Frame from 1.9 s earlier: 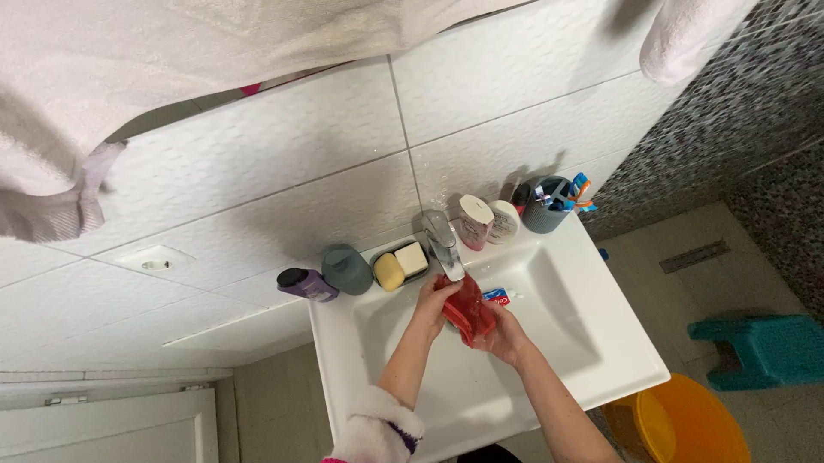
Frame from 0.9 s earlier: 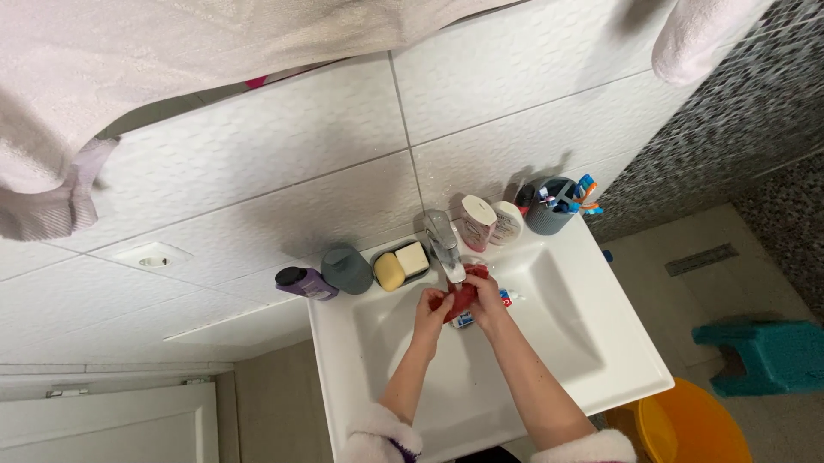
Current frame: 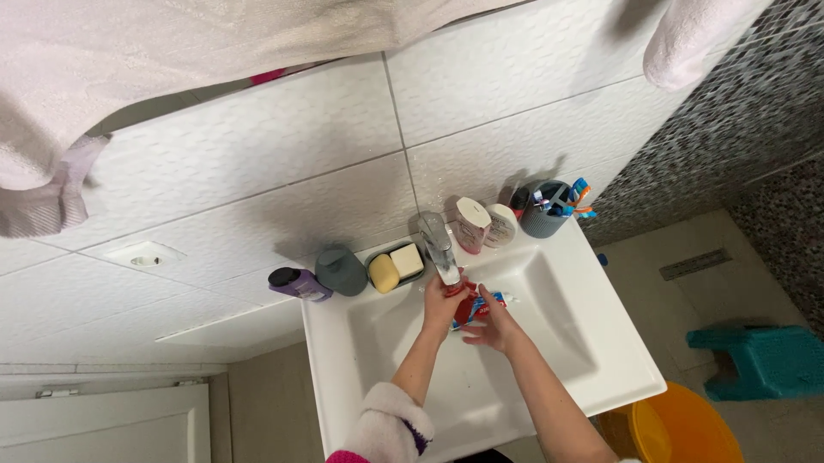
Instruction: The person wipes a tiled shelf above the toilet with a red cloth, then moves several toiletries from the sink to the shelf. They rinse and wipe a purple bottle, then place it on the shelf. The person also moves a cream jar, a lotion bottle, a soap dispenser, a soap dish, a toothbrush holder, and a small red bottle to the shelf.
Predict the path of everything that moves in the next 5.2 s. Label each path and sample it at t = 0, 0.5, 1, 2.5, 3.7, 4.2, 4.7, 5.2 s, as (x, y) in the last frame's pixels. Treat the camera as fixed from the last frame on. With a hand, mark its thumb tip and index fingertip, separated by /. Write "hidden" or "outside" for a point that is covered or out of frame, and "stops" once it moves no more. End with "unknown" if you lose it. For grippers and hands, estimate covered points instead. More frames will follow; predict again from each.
red cloth: (465, 304) (444, 300) (459, 309) (455, 307) hidden hidden hidden (464, 359)
left hand: (473, 292)/(463, 272) (432, 280)/(427, 285) (458, 285)/(454, 292) (456, 310)/(452, 312) (450, 317)/(453, 323) (468, 349)/(461, 350) (463, 339)/(465, 344) (458, 339)/(468, 353)
right hand: (479, 281)/(481, 302) (460, 265)/(457, 265) (460, 285)/(471, 298) (468, 281)/(493, 283) (416, 348)/(429, 364) (423, 380)/(426, 390) (430, 389)/(431, 372) (485, 373)/(487, 338)

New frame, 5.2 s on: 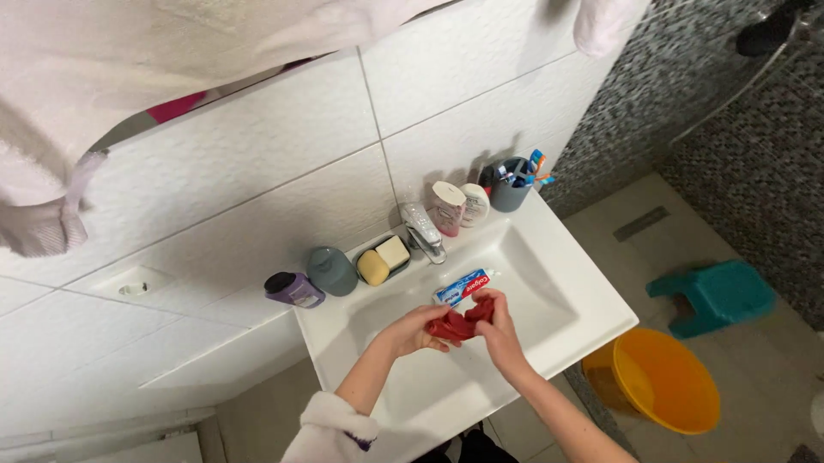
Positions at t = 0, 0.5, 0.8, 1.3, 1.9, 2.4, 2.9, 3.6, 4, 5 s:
red cloth: (458, 323) (500, 378) (547, 443) outside outside outside hidden hidden hidden hidden
left hand: (450, 306)/(461, 319) (474, 404)/(482, 356) outside/(549, 438) outside outside outside outside outside outside outside
right hand: (480, 330)/(476, 299) (528, 351)/(523, 359) (584, 456)/(591, 418) outside outside unknown

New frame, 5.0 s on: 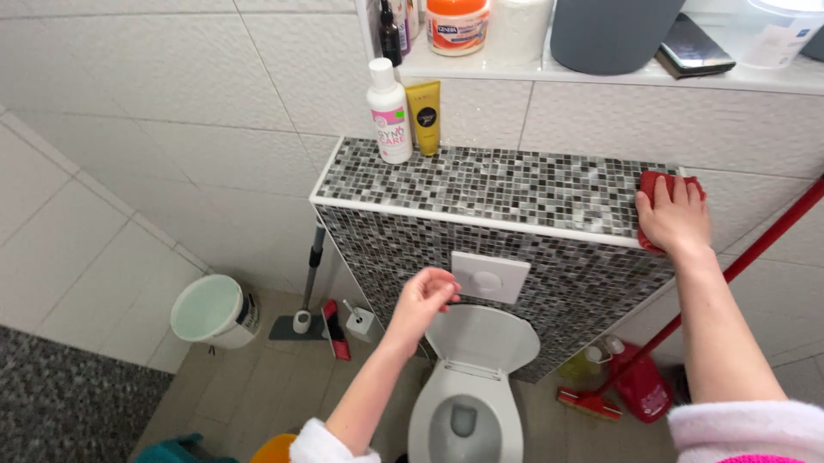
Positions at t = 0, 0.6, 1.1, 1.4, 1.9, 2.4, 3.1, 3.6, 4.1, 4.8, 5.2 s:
red cloth: (664, 199) (501, 166) (444, 180) (406, 180) (368, 158) (339, 181) (404, 183) (414, 182) (491, 182) (402, 160) (416, 170)
white bottle with pink label: (389, 114) (390, 116) (394, 119) (372, 121) (252, 130) (271, 134) (335, 111) (313, 91) stops
yellow tube: (426, 118) (426, 118) (426, 118) (426, 118) (426, 118) (426, 118) (426, 118) (426, 118) (424, 122) (346, 115) (384, 120)
left hand: (451, 287)/(453, 279) (388, 157)/(363, 132) (404, 139)/(372, 110) (385, 142)/(361, 119) (280, 153)/(244, 128) (302, 153)/(272, 134) (361, 138)/(336, 117) (400, 127)/(384, 103) (423, 126)/(413, 112) (348, 122)/(334, 104) (385, 126)/(372, 111)
right hand: (638, 193)/(660, 180) (469, 160)/(493, 151) (414, 183)/(437, 169) (378, 191)/(396, 171) (335, 166)/(355, 146) (292, 196)/(297, 187) (389, 209)/(390, 185) (391, 202)/(396, 186) (476, 187)/(489, 173) (370, 161)/(389, 147) (398, 186)/(402, 170)

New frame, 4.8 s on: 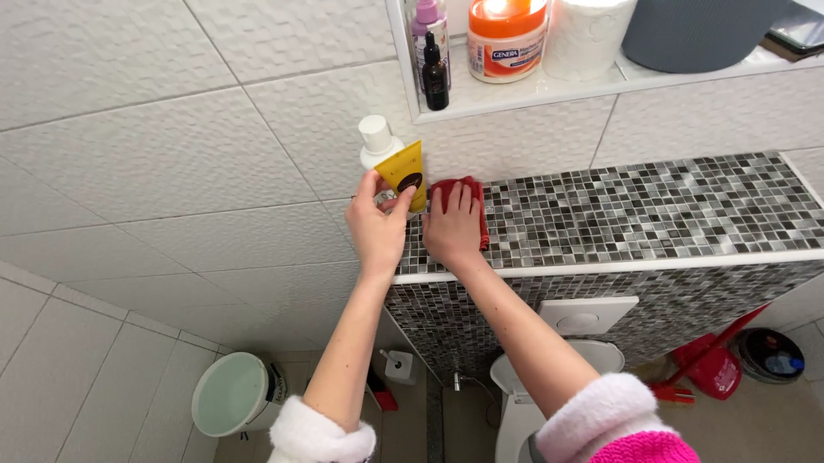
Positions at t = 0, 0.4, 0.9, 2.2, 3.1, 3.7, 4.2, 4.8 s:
red cloth: (460, 206) (492, 219) (540, 218) (540, 217) (434, 239) (420, 259) (611, 246) (821, 232)
white bottle with pink label: (381, 152) (381, 152) (381, 152) (390, 168) (390, 176) stops
yellow tube: (406, 176) (437, 168) (436, 166) (431, 171) stops
left hand: (414, 186)/(390, 167) (444, 175)/(423, 161) (446, 179)/(410, 157) (406, 205)/(371, 184) (360, 259)/(364, 245) (412, 305)/(417, 293) (595, 320)/(604, 309) (691, 378)/(697, 366)
right hand: (423, 216)/(439, 194) (478, 243)/(471, 221) (527, 246)/(519, 220) (525, 243)/(519, 218) (406, 268)/(404, 242) (418, 292)/(397, 269) (607, 278)/(592, 250) (814, 265)/(806, 227)

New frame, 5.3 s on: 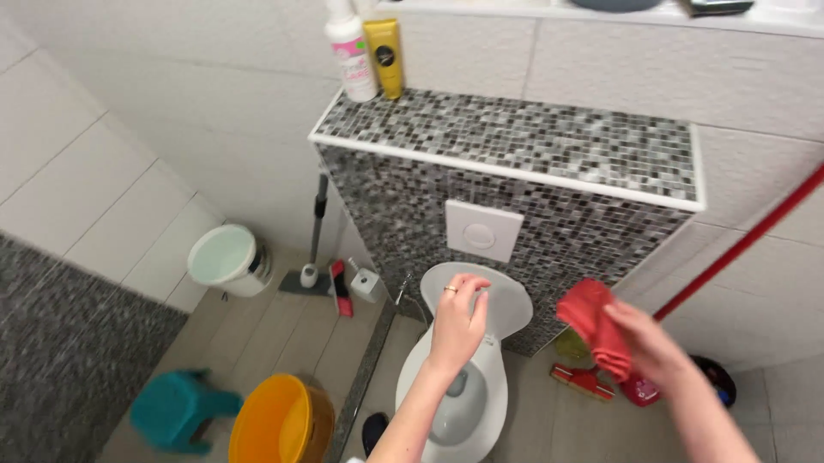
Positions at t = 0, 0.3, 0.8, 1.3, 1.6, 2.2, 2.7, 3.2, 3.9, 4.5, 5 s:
red cloth: (596, 327) (468, 354) outside outside outside outside stops
left hand: (482, 294)/(489, 287) (397, 334)/(418, 342) outside outside outside outside outside outside unknown
right hand: (604, 311)/(595, 309) (480, 311)/(455, 340) outside outside outside outside outside outside outside outside outside

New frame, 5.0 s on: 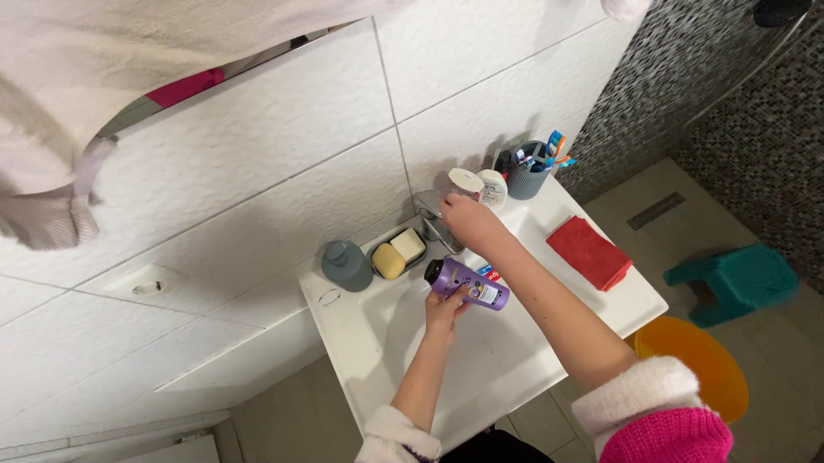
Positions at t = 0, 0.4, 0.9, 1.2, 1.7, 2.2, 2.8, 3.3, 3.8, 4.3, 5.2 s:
purple bottle with black cap: (467, 284) (481, 276) (472, 282) (472, 286) (465, 286) (470, 291) (469, 278) (452, 274) (473, 269) (465, 269) (444, 281)
left hand: (468, 286)/(456, 280) (485, 276)/(477, 272) (452, 248)/(442, 255) (462, 249)/(446, 253) (466, 258)/(443, 255) (468, 275)/(464, 276) (469, 270)/(465, 267) (472, 273)/(451, 253) (475, 271)/(454, 252) (472, 277)/(451, 257) (465, 289)/(438, 259)
right hand: (445, 220)/(443, 213) (478, 276)/(486, 252) (460, 253)/(463, 251) (462, 243)/(469, 255) (472, 244)/(465, 254) (452, 280)/(448, 262) (447, 275)/(448, 255) (443, 277)/(440, 254) (457, 249)/(450, 253) (446, 258)/(437, 252) (475, 251)/(481, 271)

